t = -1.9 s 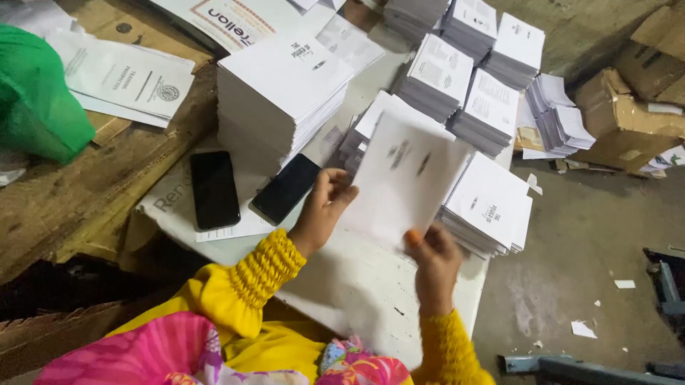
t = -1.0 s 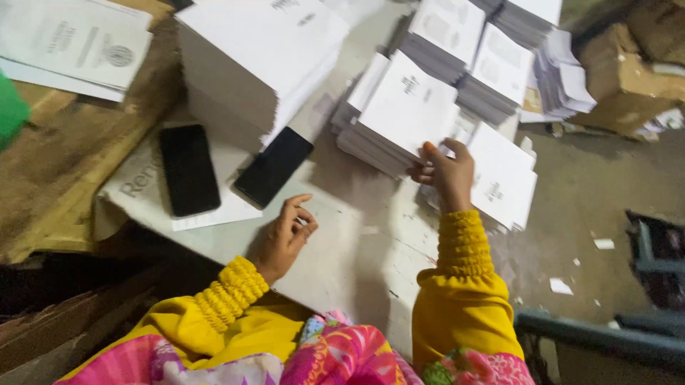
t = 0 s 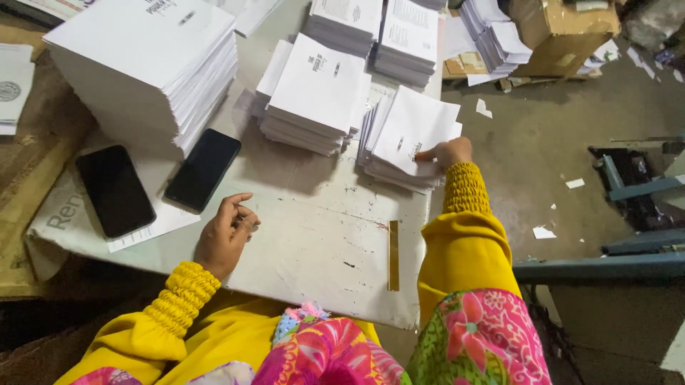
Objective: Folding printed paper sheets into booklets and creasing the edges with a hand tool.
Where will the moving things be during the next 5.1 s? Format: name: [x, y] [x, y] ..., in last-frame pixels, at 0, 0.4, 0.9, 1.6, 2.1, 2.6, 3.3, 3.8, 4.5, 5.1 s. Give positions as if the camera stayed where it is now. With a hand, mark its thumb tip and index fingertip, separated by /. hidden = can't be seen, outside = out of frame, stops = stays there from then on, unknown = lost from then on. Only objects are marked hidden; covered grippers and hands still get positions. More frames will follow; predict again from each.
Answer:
folded pages with title page: [415, 133] [395, 178] [307, 263] [295, 265] [293, 253] [297, 251] [303, 270] [322, 274] [343, 268] [343, 269]
left hand: [251, 215]/[249, 197] [279, 225]/[274, 202] [264, 254]/[254, 250] [255, 266]/[243, 251] [257, 264]/[238, 231] [242, 249]/[241, 238] [271, 274]/[280, 262] [304, 302]/[307, 281] [307, 289]/[312, 277] [309, 294]/[313, 277]
right hand: [421, 155]/[438, 153] [386, 219]/[404, 201] [353, 285]/[379, 245] [322, 269]/[343, 253] [303, 265]/[317, 262] [323, 273]/[350, 238] [330, 274]/[331, 262] [346, 270]/[343, 250] [357, 276]/[350, 253] [358, 277]/[351, 253]

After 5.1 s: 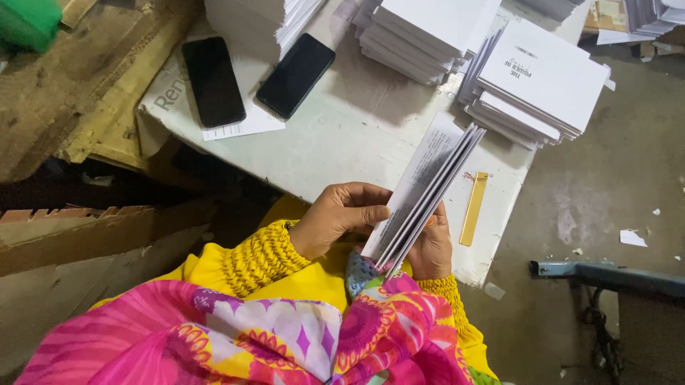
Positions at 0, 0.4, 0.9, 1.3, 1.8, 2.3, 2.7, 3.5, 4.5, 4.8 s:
folded pages with title page: [426, 199] [429, 198] [453, 208] [455, 212] [440, 201] [451, 197] [453, 199] [448, 198] [436, 182] [452, 183]
left hand: [390, 211]/[394, 198] [410, 226]/[410, 201] [417, 229]/[414, 192] [416, 223]/[410, 179] [407, 211]/[405, 193] [405, 214]/[402, 189] [389, 203]/[397, 185] [377, 196]/[384, 179] [291, 164]/[288, 153] [280, 158]/[276, 147]
right hand: [431, 216]/[428, 192] [433, 217]/[430, 190] [432, 217]/[429, 179] [429, 216]/[426, 180] [430, 205]/[429, 184] [429, 203]/[429, 182] [429, 204]/[431, 181] [425, 203]/[428, 181] [428, 201]/[449, 185] [456, 200]/[480, 189]

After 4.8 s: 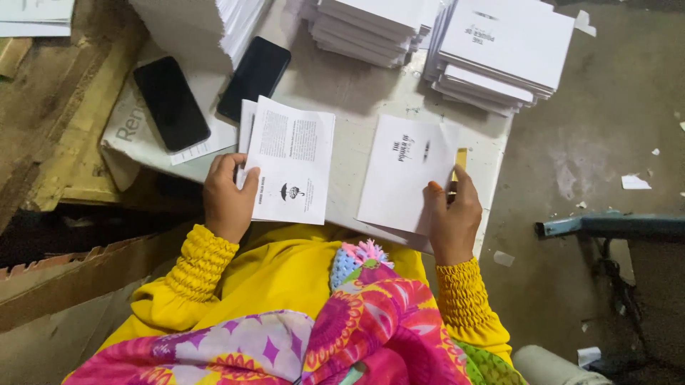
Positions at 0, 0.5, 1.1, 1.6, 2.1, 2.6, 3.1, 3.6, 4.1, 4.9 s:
folded pages with title page: [407, 174] [484, 165] stops
folded sheet with umbrella picture: [289, 161] [281, 148] [400, 187] [422, 183] [422, 181] [425, 182] [384, 159] [381, 153] [379, 150] [418, 176]
folded pages with text columns: [246, 126] [277, 160] stops
flat gold creasing tool: [458, 173] [460, 178] [478, 194] [519, 206] [481, 192] [480, 194] [467, 182] stops
left hand: [253, 170]/[246, 160] [234, 163]/[232, 161] [367, 180]/[366, 173] [384, 176]/[385, 169] [393, 236]/[398, 201] [387, 221]/[385, 206] [344, 183]/[319, 166] [334, 185]/[302, 159] [334, 182]/[313, 173] [369, 207]/[391, 191]
right hand: [435, 181]/[458, 167] [458, 199]/[472, 186] [468, 209]/[474, 201] [494, 207]/[505, 209] [444, 200]/[458, 195] [444, 200]/[458, 194] [465, 188]/[488, 172] [363, 193]/[362, 161] [356, 215]/[352, 183] [417, 194]/[440, 179]

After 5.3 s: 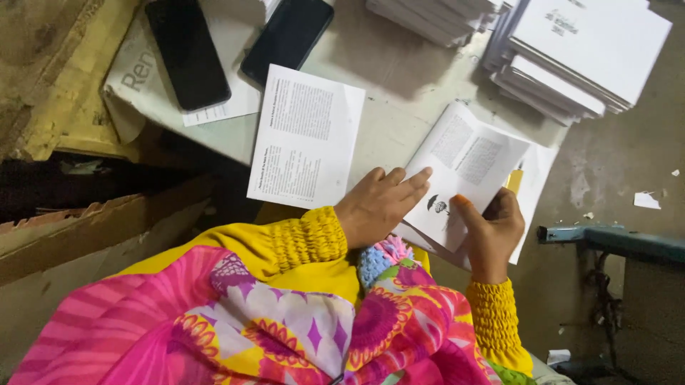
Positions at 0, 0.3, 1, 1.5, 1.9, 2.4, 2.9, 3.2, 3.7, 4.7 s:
left hand: [399, 208]/[428, 188] [399, 200]/[419, 179] [404, 187]/[421, 169] [402, 183]/[420, 167] [401, 188]/[420, 167] [401, 194]/[419, 167] [416, 206]/[424, 171] [434, 219]/[429, 173] [434, 222]/[440, 165] [430, 223]/[436, 170]
right hand: [453, 198]/[478, 191] [453, 193]/[478, 189] [453, 190]/[473, 189] [454, 190]/[474, 188] [454, 191]/[473, 190] [457, 194]/[482, 194] [453, 223]/[505, 188] [454, 230]/[479, 200] [452, 234]/[477, 205] [448, 231]/[447, 199]

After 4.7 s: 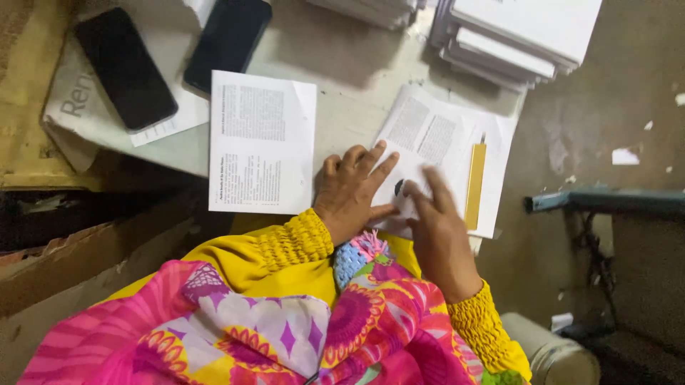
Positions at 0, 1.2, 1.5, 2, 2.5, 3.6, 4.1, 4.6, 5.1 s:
folded sheet with umbrella picture: [420, 150] [412, 150] [409, 163] [408, 161] [416, 166] [411, 159] [408, 154] [410, 159] [404, 159]
flat gold creasing tool: [475, 186] [475, 186] [475, 186] [475, 186] [475, 186] [390, 166] [376, 149] [408, 84] hidden
left hand: [397, 210]/[394, 156] [378, 193]/[376, 185] [380, 202]/[373, 191] [384, 137]/[393, 134] [370, 186]/[392, 130] [356, 209]/[362, 196] [348, 211]/[358, 198] [347, 209]/[359, 196] [375, 127]/[397, 122]
right hand: [414, 216]/[406, 184] [389, 139]/[377, 117] [403, 113]/[387, 90] [378, 169]/[363, 164] [351, 233]/[331, 223] [411, 189]/[396, 170] [384, 153]/[388, 152] [415, 92]/[422, 94] [400, 128]/[399, 127]

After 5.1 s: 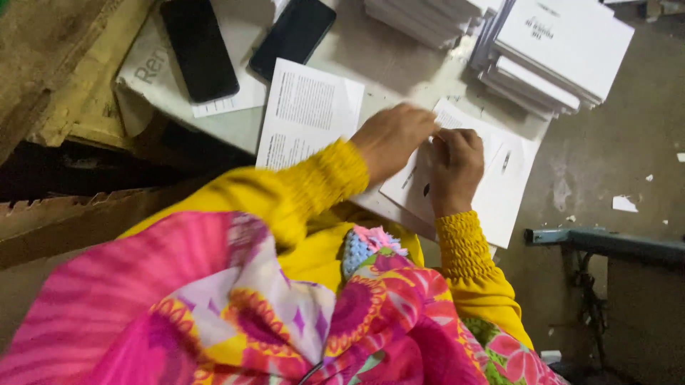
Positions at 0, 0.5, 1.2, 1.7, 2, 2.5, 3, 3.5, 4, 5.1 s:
folded sheet with umbrella picture: [439, 166] [447, 167] [442, 169] [360, 130] [305, 127] [388, 142] [380, 138] [380, 133] [381, 133] [390, 130]
flat gold creasing tool: hidden hidden [445, 211] [527, 222] [525, 223] [517, 215] [452, 165] [425, 138] [458, 121] [426, 201]
left hand: [418, 133]/[437, 132] [416, 171]/[434, 133] [404, 180]/[395, 143] [317, 145]/[310, 132] [266, 142]/[259, 134] [418, 180]/[418, 182] [393, 174]/[406, 150] [387, 177]/[400, 142] [382, 195]/[399, 141] [362, 191]/[382, 141]
right hand: [438, 138]/[438, 136] [396, 201]/[395, 190] [453, 223]/[455, 221] [530, 232]/[531, 229] [527, 232]/[527, 226] [516, 217]/[521, 218] [450, 170]/[456, 163] [425, 144]/[433, 140] [455, 118]/[462, 115] [405, 198]/[397, 197]

